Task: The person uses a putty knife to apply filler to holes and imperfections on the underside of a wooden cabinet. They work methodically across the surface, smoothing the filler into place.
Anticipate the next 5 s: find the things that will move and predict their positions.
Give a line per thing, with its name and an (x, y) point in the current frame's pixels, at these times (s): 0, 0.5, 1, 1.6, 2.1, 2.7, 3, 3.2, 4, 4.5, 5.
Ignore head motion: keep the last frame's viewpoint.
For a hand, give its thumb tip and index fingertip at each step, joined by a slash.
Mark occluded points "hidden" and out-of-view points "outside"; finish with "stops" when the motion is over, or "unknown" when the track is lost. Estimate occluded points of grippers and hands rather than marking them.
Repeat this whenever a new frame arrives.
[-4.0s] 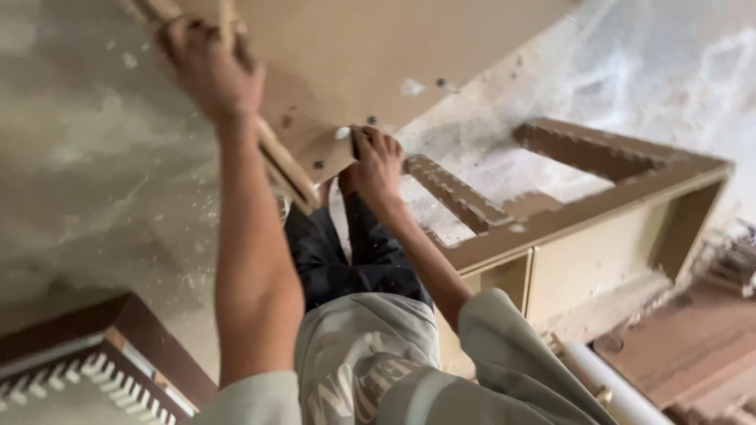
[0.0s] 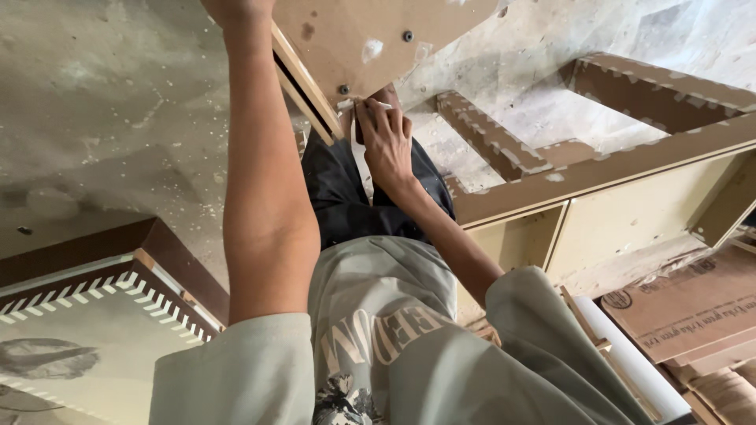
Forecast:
wide metal scraper with filler: hidden hidden outside outside outside (605, 46) outside outside outside outside outside
dark flat putty knife: (369, 109) (360, 107) (384, 146) (493, 198) (507, 207) (726, 153) outside outside outside outside outside
right hand: (373, 142)/(358, 104) (351, 135)/(338, 108) (386, 171)/(371, 147) (487, 208)/(489, 187) (500, 210)/(510, 195) (717, 151)/(743, 143) outside outside outside outside outside

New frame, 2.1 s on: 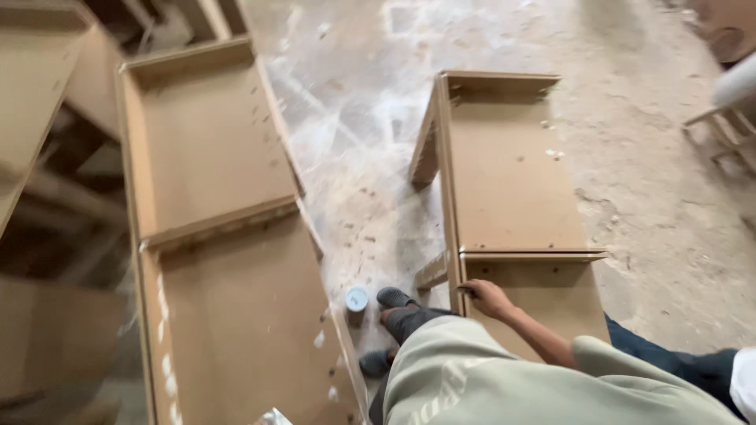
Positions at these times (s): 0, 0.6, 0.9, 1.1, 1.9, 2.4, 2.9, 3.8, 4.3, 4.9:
wide metal scraper with filler: (274, 418) (352, 262) (348, 164) (350, 139) (358, 147) (349, 169) (347, 185) (281, 205) (316, 228) (328, 252)
dark flat putty knife: (468, 289) (411, 193) (390, 143) (392, 113) (392, 113) (385, 123) (388, 156) (298, 161) (304, 203) (309, 227)
left hand: (262, 384)/(253, 384) (345, 258)/(337, 248) (341, 170)/(331, 162) (352, 143)/(334, 140) (358, 146)/(344, 136) (347, 167)/(335, 157) (346, 185)/(333, 175) (304, 207)/(292, 213) (319, 217)/(304, 229) (322, 245)/(317, 255)
right hand: (469, 295)/(458, 286) (409, 198)/(405, 187) (390, 150)/(387, 138) (387, 119)/(383, 108) (394, 121)/(381, 108) (396, 135)/(379, 123) (398, 170)/(378, 149) (301, 158)/(296, 162) (304, 201)/(296, 205) (304, 235)/(305, 230)

